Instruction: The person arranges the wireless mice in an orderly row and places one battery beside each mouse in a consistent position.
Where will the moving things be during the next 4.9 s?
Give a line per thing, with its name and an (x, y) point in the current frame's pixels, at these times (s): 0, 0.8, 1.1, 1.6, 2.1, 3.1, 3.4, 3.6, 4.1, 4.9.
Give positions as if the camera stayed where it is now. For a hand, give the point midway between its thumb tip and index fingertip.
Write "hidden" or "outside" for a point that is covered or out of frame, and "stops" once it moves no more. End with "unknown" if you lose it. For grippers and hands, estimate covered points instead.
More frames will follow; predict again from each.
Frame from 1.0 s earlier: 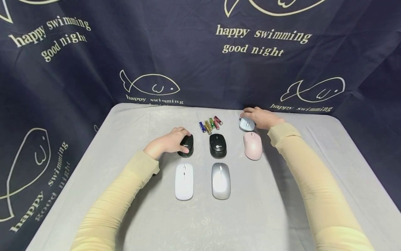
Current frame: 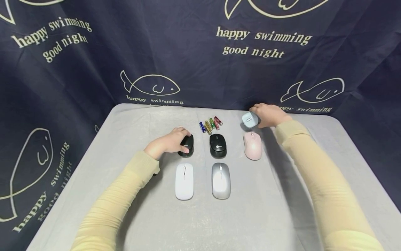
light blue wireless mouse: (251, 119) (254, 116) (255, 116) (257, 116) (258, 119) (262, 132) (263, 138) (263, 142) (263, 151) (262, 167)
right hand: (260, 120) (263, 118) (264, 119) (266, 119) (266, 121) (272, 139) (273, 144) (273, 148) (271, 156) (268, 171)

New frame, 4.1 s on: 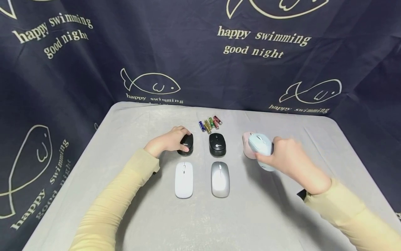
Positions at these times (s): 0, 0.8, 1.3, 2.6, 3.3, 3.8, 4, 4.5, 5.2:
light blue wireless mouse: (263, 149) (262, 165) (261, 174) (259, 180) stops
right hand: (271, 154) (268, 168) (267, 175) (264, 183) (266, 182) (263, 176) (261, 181) (259, 184) (257, 184)

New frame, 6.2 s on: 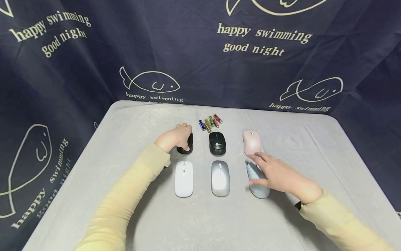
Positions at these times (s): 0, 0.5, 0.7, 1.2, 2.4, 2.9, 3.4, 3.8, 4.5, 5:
right hand: (253, 170) (249, 150) (243, 143) (231, 130) (217, 117) (210, 121) (207, 124) (205, 126) stops

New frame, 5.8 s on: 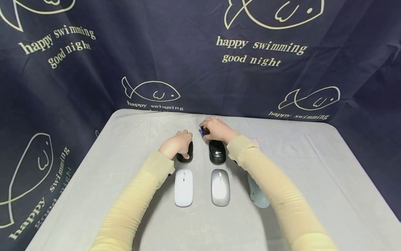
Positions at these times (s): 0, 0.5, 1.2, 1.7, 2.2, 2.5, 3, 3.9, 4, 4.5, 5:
blue battery: (202, 131) (204, 130) (202, 137) (201, 145) (200, 149) stops
right hand: (205, 132) (206, 130) (204, 137) (203, 146) (202, 151) (202, 153) (201, 153) (202, 148) (203, 146) (205, 138) (208, 134)

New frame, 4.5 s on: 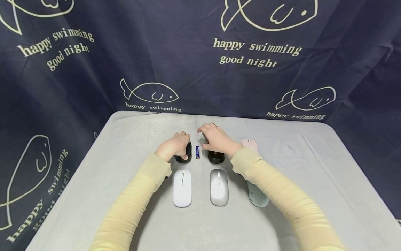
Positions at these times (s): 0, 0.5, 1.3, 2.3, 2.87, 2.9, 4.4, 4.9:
gold battery: hidden (206, 136) (206, 135) (205, 135) (205, 134) (205, 134) (223, 134) (229, 139)
right hand: (203, 139) (206, 135) (207, 135) (207, 136) (207, 136) (207, 136) (224, 135) (231, 140)

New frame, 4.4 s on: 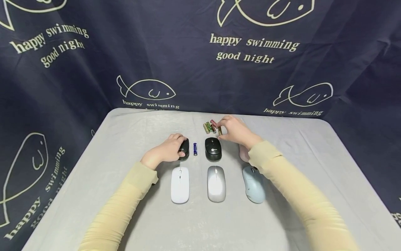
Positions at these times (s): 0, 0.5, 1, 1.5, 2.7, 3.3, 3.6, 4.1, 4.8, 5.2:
gold battery: (220, 131) (226, 136) (228, 140) (227, 144) (228, 148) stops
right hand: (222, 132) (228, 137) (230, 141) (230, 145) (232, 151) (231, 150) (230, 150) (230, 146) (225, 134) (225, 130)

